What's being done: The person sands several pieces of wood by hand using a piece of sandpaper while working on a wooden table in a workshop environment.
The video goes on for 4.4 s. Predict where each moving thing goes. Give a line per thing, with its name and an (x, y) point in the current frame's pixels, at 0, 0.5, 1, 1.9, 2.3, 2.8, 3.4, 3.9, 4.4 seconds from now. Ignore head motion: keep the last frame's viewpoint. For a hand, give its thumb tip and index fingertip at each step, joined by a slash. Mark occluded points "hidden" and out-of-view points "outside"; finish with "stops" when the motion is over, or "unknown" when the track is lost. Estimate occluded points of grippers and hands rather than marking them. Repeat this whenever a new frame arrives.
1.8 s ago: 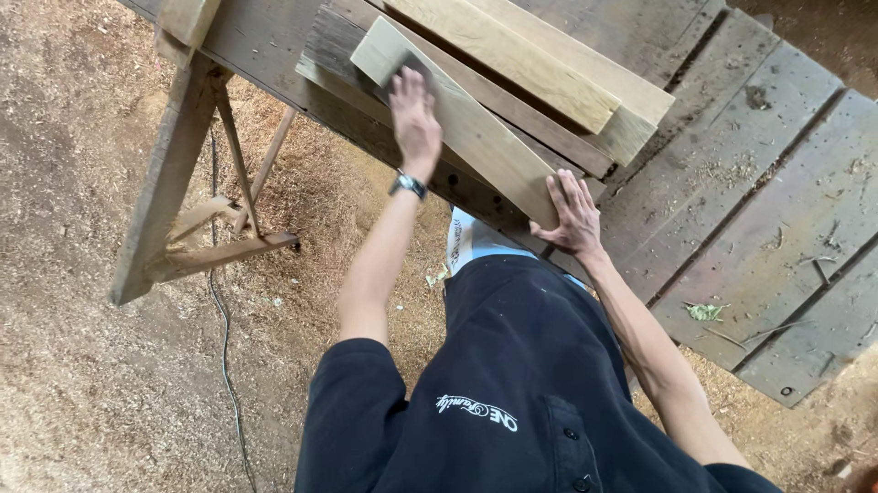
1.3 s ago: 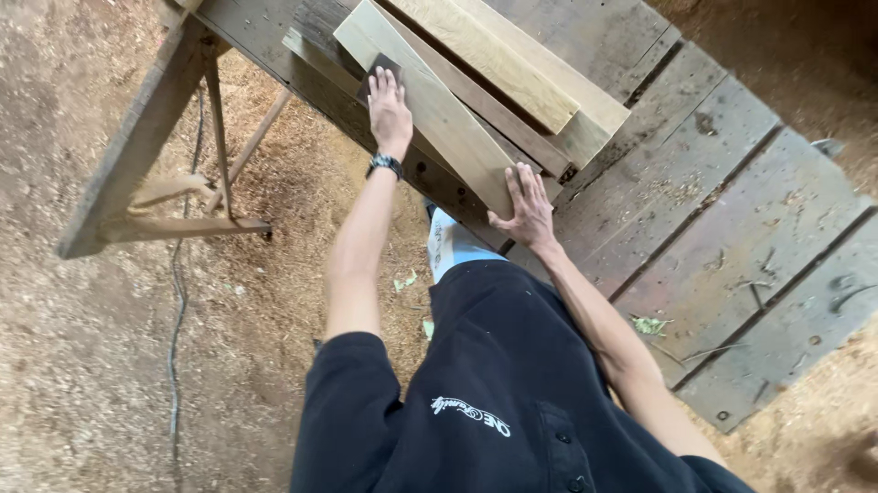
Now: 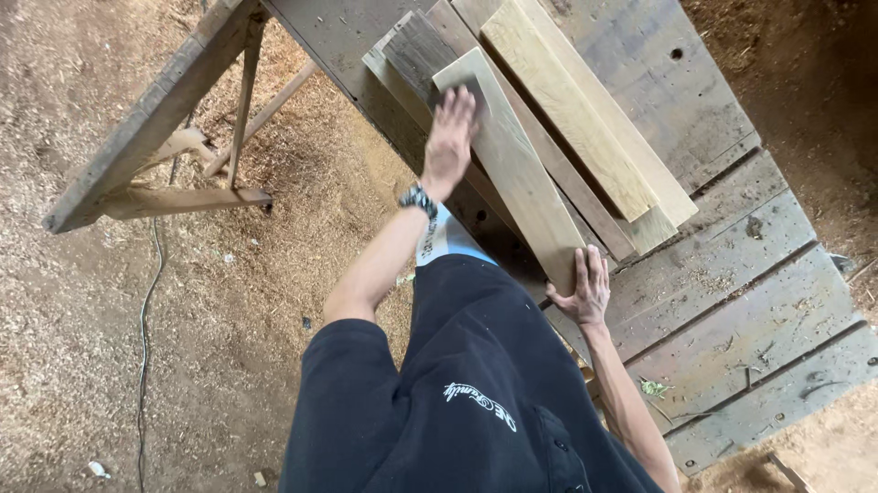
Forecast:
dark brown sandpaper piece: (460, 100) (487, 141) (521, 183) (447, 242) (470, 167) (511, 145) (529, 139) (543, 169) (527, 147)
pale flat wooden plank: (516, 167) (518, 166) (518, 168) (540, 204) (534, 179) (556, 177) (575, 184) stops
left hand: (471, 120)/(472, 93) (481, 158)/(501, 141) (528, 207)/(534, 184) (448, 258)/(444, 243) (467, 200)/(471, 179) (508, 175)/(527, 157) (513, 162)/(539, 152) (533, 187)/(557, 178) (518, 181)/(534, 164)
right hand: (549, 281)/(582, 246) (547, 280)/(580, 243) (544, 279)/(578, 242) (563, 300)/(569, 266) (602, 275)/(602, 244) (622, 266)/(643, 233) (615, 337)/(642, 306) (575, 195)/(599, 156) (519, 193)/(534, 161)

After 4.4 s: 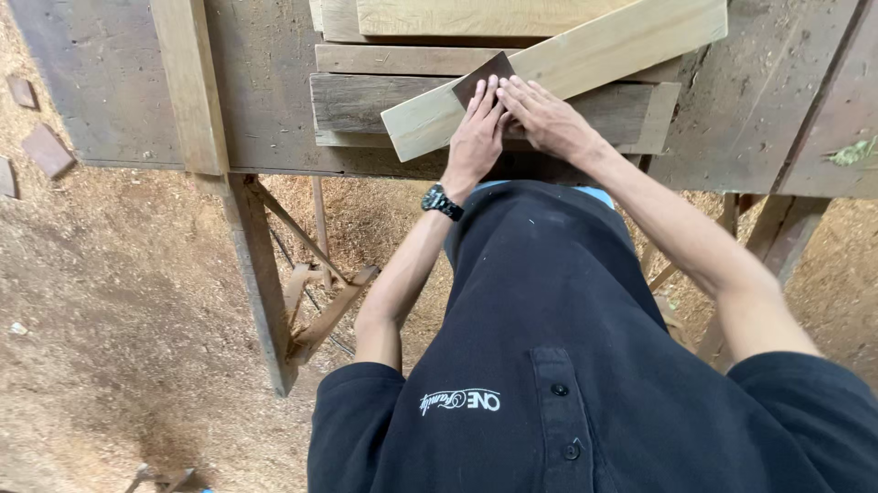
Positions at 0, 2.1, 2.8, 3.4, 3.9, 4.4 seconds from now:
dark brown sandpaper piece: (484, 82) hidden outside (644, 19) (701, 4) (620, 40)
right hand: (515, 124)/(501, 88) outside/(648, 16) (632, 33)/(638, 36) (622, 39)/(616, 44) (686, 14)/outside (597, 69)/(594, 76)

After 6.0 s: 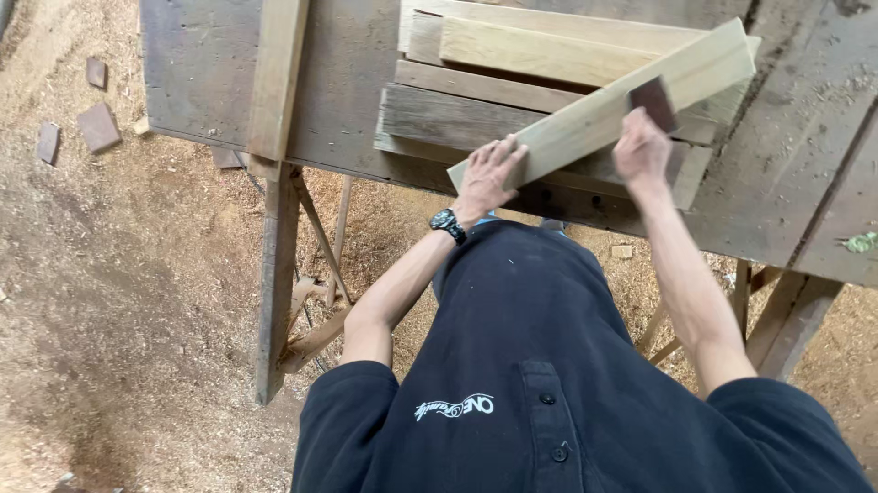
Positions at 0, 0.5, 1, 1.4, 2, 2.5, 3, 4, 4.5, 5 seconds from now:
dark brown sandpaper piece: (653, 104) (570, 133) (572, 138) (577, 138) (574, 140) (573, 140) (572, 140) (608, 188) (640, 131) (641, 64)
pale flat wooden plank: (604, 110) (598, 119) (593, 120) (594, 118) (596, 115) (602, 115) (609, 121) (598, 128) (592, 128) (588, 68)
thick yellowish wood piece with tenon: (556, 55) (556, 55) (556, 55) (556, 55) (574, 55) (550, 61) (531, 67) (488, 81) (458, 110) (379, 143)
left hand: (512, 194)/(522, 145) (410, 33)/(391, 18) (430, 28)/(423, 14) (428, 31)/(427, 22) (479, 63)/(474, 7) (479, 74)/(484, 14) unknown
right hand: (633, 118)/(628, 125) (548, 147)/(554, 153) (547, 149)/(555, 156) (550, 147)/(559, 155) (545, 147)/(551, 154) (546, 148)/(550, 156) (554, 155)/(561, 160) (626, 165)/(628, 158) (612, 159)/(608, 91) (623, 113)/(645, 66)

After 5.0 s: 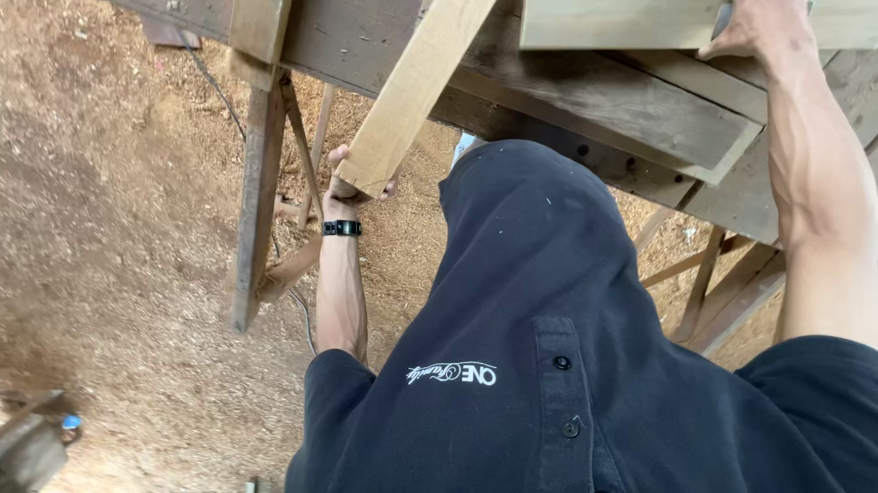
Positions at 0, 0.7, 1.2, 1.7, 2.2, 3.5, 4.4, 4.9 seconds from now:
dark brown sandpaper piece: (724, 19) outside (692, 11) (624, 132) (653, 128) (691, 125) (669, 122) (659, 120)
pale flat wooden plank: (686, 19) outside outside outside stops
thick yellowish wood piece with tenon: (423, 68) (315, 107) (370, 73) (562, 40) (623, 42) (609, 33) (551, 52) (585, 51)
left hand: (341, 147)/(397, 142) (283, 186)/(342, 161) (327, 160)/(376, 143) (476, 107)/(498, 108) (569, 127)/(552, 67) (559, 51)/(605, 18) (507, 79)/(532, 54) (533, 103)/(561, 82)
right hand: (690, 74)/(727, 22) (675, 6)/outside (649, 8)/outside (645, 115)/(652, 103) (672, 115)/(692, 99) (643, 92)/(656, 63) unknown

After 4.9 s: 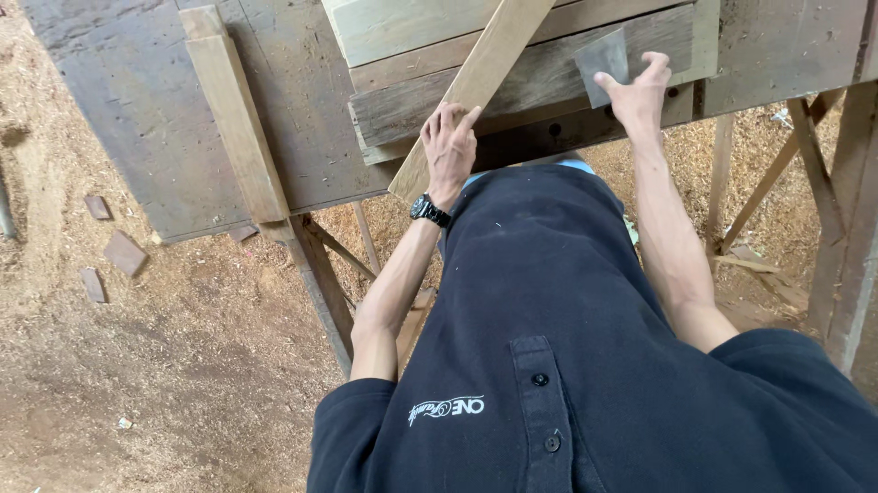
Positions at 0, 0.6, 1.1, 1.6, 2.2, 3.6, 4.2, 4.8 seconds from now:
dark brown sandpaper piece: (602, 66) (539, 60) (481, 55) (497, 10) (480, 33) outside (504, 5) outside
thick yellowish wood piece with tenon: (483, 68) (490, 52) (487, 59) (486, 66) (484, 67) (488, 51) (486, 52) (493, 37)
left hand: (468, 134)/(475, 106) (481, 125)/(470, 91) (488, 123)/(454, 80) (487, 124)/(453, 78) (488, 122)/(453, 76) (498, 87)/(502, 40) stops
right hand: (599, 80)/(649, 58) outside (501, 71)/(474, 56) (515, 32)/(493, 2) (508, 44)/(479, 23) (518, 9)/outside (524, 16)/(492, 3) outside

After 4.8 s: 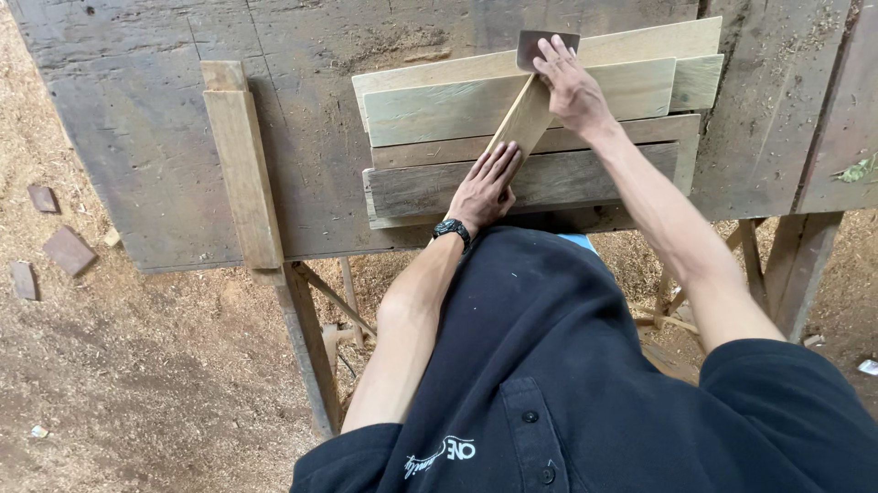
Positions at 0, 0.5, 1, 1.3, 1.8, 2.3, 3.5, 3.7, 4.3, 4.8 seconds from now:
dark brown sandpaper piece: (547, 51) (554, 36) (557, 45) (555, 74) (561, 70) (565, 60) (535, 26) (547, 34) (540, 43) (536, 45)
thick yellowish wood piece with tenon: (510, 144) (502, 153) (492, 161) (494, 167) (498, 160) (505, 154) (502, 142) stops
left hand: (506, 187)/(519, 150) (505, 186)/(519, 148) (505, 187)/(519, 147) (506, 188)/(519, 149) (507, 188)/(519, 147) (505, 186)/(519, 148) (515, 164)/(515, 132) (518, 162)/(518, 118) stops
right hand: (551, 79)/(532, 62) (547, 66)/(544, 38) (548, 72)/(547, 51) (552, 98)/(549, 75) (553, 98)/(552, 75) (551, 80)/(552, 57) (534, 45)/(538, 21) (534, 57)/(534, 34) (529, 72)/(523, 48) (527, 72)/(518, 51)

